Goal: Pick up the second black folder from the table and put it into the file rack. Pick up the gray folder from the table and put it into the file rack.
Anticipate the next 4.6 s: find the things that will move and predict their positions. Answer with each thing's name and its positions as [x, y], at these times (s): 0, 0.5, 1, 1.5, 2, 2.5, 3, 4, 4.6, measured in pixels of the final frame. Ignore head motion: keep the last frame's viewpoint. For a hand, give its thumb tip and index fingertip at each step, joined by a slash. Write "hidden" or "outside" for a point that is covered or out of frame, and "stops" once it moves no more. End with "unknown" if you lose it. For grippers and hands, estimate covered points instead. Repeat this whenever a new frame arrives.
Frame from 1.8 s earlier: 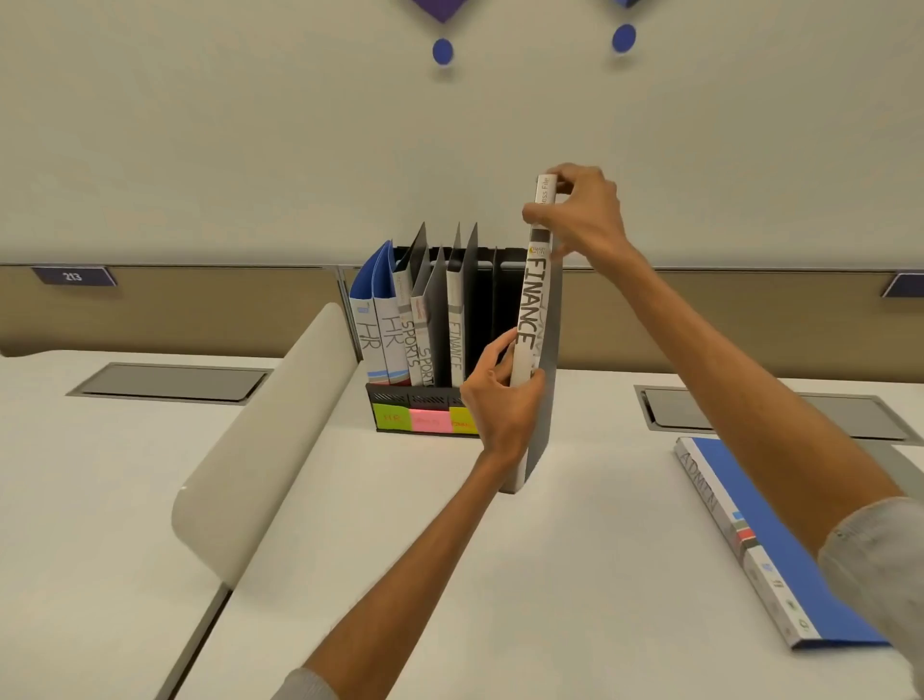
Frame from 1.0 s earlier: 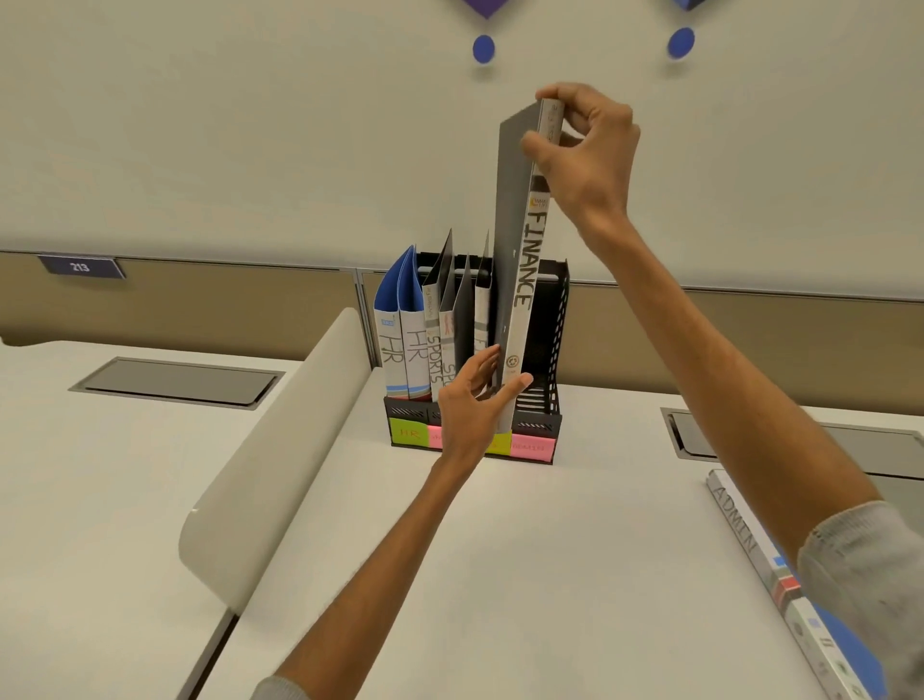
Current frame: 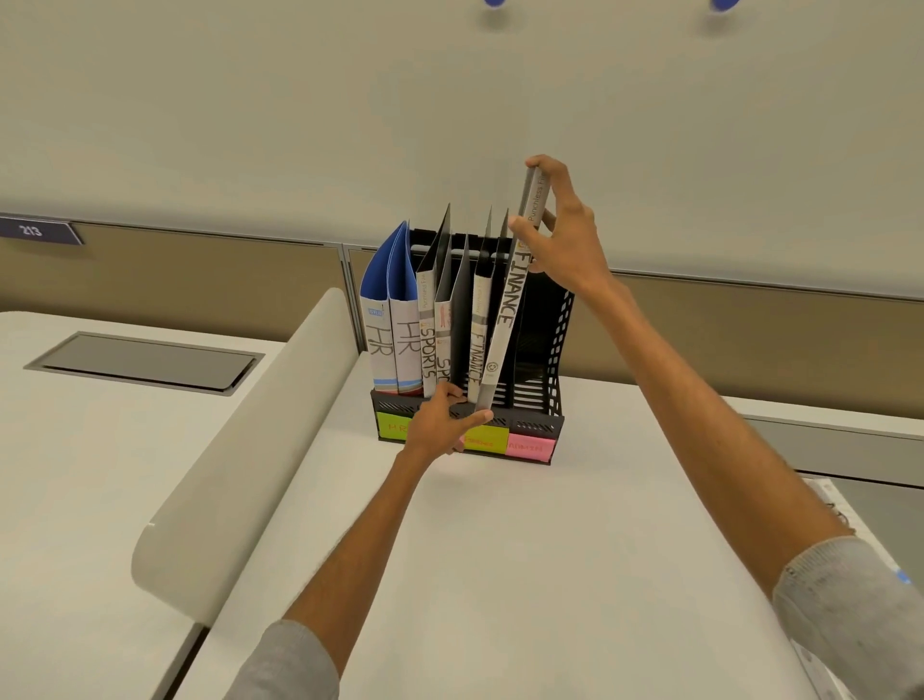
black FINANCE folder: [510, 296] [503, 288] [503, 301] [487, 329] [499, 331] stops
gray ADMIN folder: [884, 522] [884, 522] [884, 522] [884, 522] [884, 522] [884, 522] [884, 522] [884, 522] outside
left hand: [493, 411]/[460, 395] [496, 391]/[460, 398] [495, 394]/[460, 396] [498, 412]/[455, 396] [515, 458]/[471, 396] [530, 473]/[488, 415] [533, 512]/[510, 471] [817, 576]/[804, 569] outside
right hand: [514, 220]/[527, 170] [499, 223]/[506, 172] [499, 245]/[508, 205] [489, 273]/[480, 259] [511, 319]/[532, 273] [543, 378]/[557, 352] [604, 460]/[611, 451] outside outside

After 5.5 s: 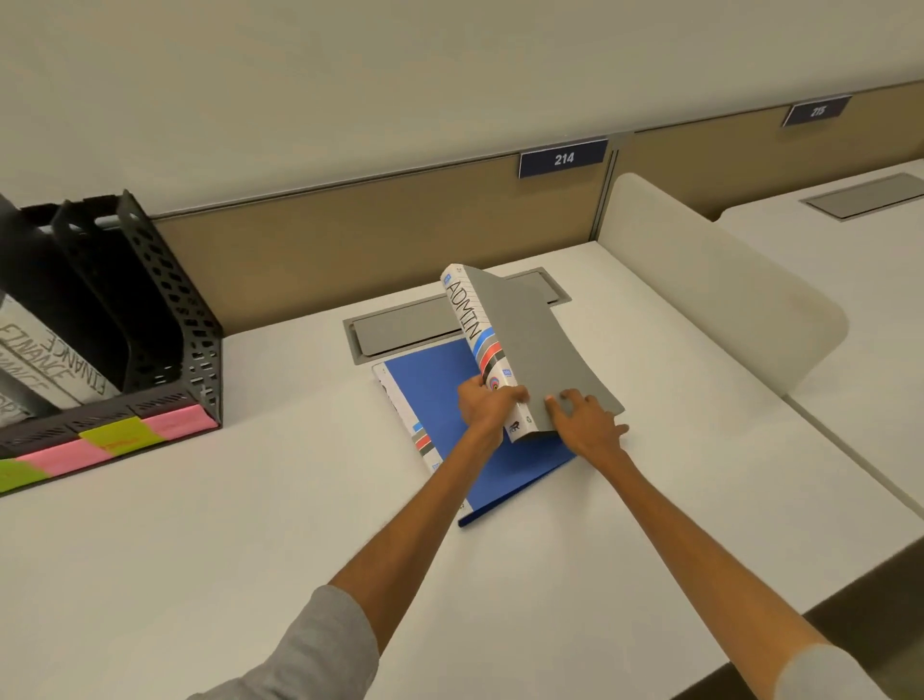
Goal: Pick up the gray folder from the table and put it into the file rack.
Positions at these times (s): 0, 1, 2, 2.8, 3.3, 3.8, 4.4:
gray ADMIN folder: [520, 348] [162, 266] outside [16, 278] [19, 288] [41, 277] [47, 279]
left hand: [530, 397]/[506, 385] [227, 349]/[173, 324] [39, 361]/outside [129, 380]/[116, 374] [142, 386]/[110, 377] [150, 370]/[108, 379] [127, 385]/[117, 381]
right hand: [550, 398]/[563, 398] [166, 172]/[182, 151] outside outside outside outside outside

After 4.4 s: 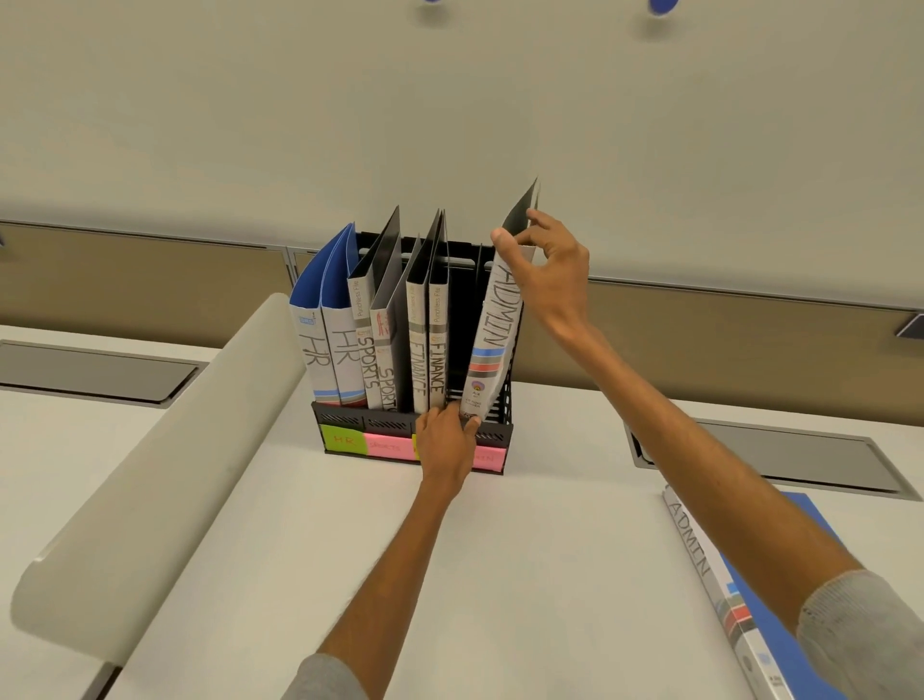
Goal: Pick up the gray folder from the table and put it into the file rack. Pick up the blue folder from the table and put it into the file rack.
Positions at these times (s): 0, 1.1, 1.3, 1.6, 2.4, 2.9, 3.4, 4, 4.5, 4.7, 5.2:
gray ADMIN folder: [497, 320] [490, 334] [487, 334] [483, 333] [484, 350] [486, 352] [483, 341] stops
blue ADMIN folder: [754, 606] [754, 606] [754, 606] [754, 606] [754, 606] [754, 606] [754, 606] [754, 606] [754, 606] [754, 606] [786, 597]
left hand: [476, 416]/[463, 405] [494, 411]/[467, 421] [494, 413]/[466, 422] [489, 411]/[465, 419] [492, 412]/[461, 413] [490, 410]/[460, 414] [469, 448]/[460, 424] [585, 532]/[587, 513] [742, 615]/[688, 591] [809, 661]/[727, 632] [802, 674]/[744, 637]
right hand: [498, 235]/[500, 252] [481, 277]/[495, 251] [477, 278]/[491, 247] [464, 269]/[442, 286] [464, 310]/[456, 285] [470, 319]/[454, 298] [522, 353]/[524, 323] [702, 507]/[692, 493] [869, 659]/[867, 640] [872, 688]/[879, 661] [842, 699]/[848, 655]

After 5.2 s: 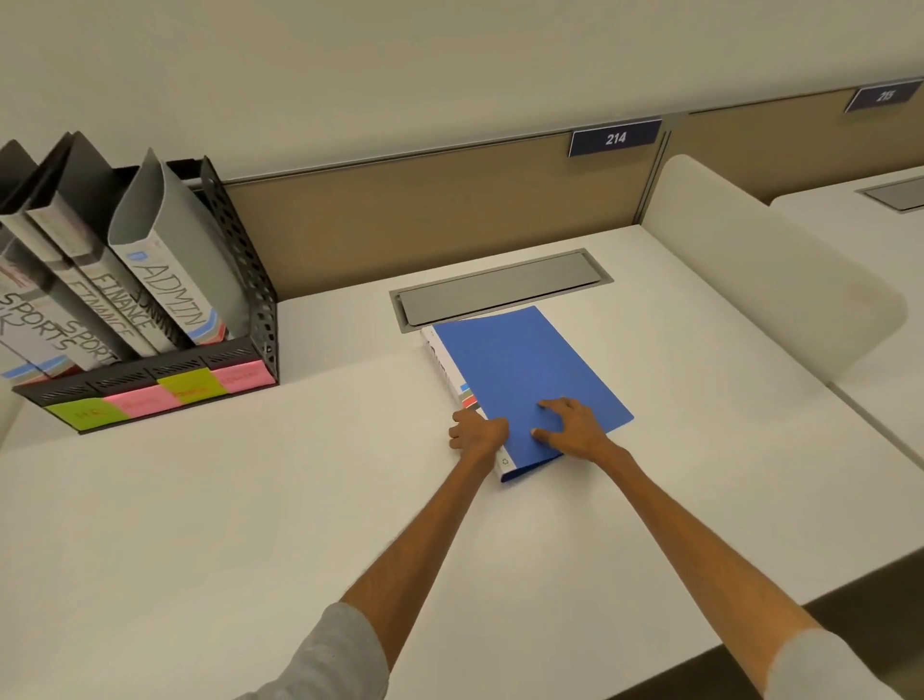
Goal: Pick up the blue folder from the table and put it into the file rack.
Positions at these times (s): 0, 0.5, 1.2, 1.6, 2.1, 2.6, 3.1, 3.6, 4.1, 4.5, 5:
blue ADMIN folder: [525, 385] [455, 350] [260, 253] [165, 177] [176, 222] [202, 238] [197, 239] [185, 229] [195, 227] stops
left hand: [505, 426]/[474, 421] [458, 379]/[425, 369] [281, 335]/[228, 314] [206, 293]/[139, 271] [208, 304]/[157, 293] [242, 314]/[192, 300] [238, 348]/[193, 341] [234, 337]/[186, 337] [232, 328]/[184, 329] [219, 329]/[189, 330] [247, 324]/[187, 332]
right hand: [534, 430]/[545, 402] [475, 387]/[477, 366] [227, 285]/[234, 157] [87, 206]/[98, 41] [79, 177]/[100, 54] [73, 114]/[77, 111] [77, 74]/[74, 116] [28, 66]/[66, 108] [97, 110]/[89, 119] [91, 127]/[97, 121] [93, 133]/[103, 121]

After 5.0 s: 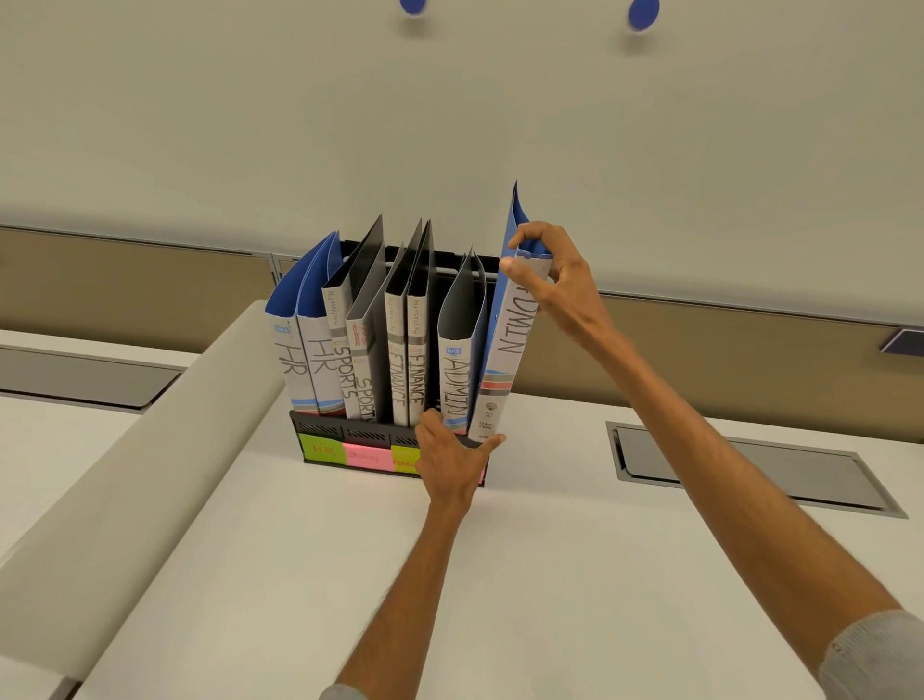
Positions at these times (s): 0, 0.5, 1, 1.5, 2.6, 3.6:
blue ADMIN folder: [508, 332] [498, 324] [506, 326] [483, 329] [487, 339] [489, 369]
left hand: [503, 433]/[442, 417] [500, 424]/[440, 409] [490, 429]/[442, 410] [496, 419]/[435, 407] [493, 429]/[439, 417] [471, 467]/[441, 419]
right hand: [510, 258]/[514, 246] [489, 268]/[497, 253] [527, 252]/[513, 263] [484, 231]/[461, 254] [476, 226]/[461, 263] [515, 358]/[533, 321]

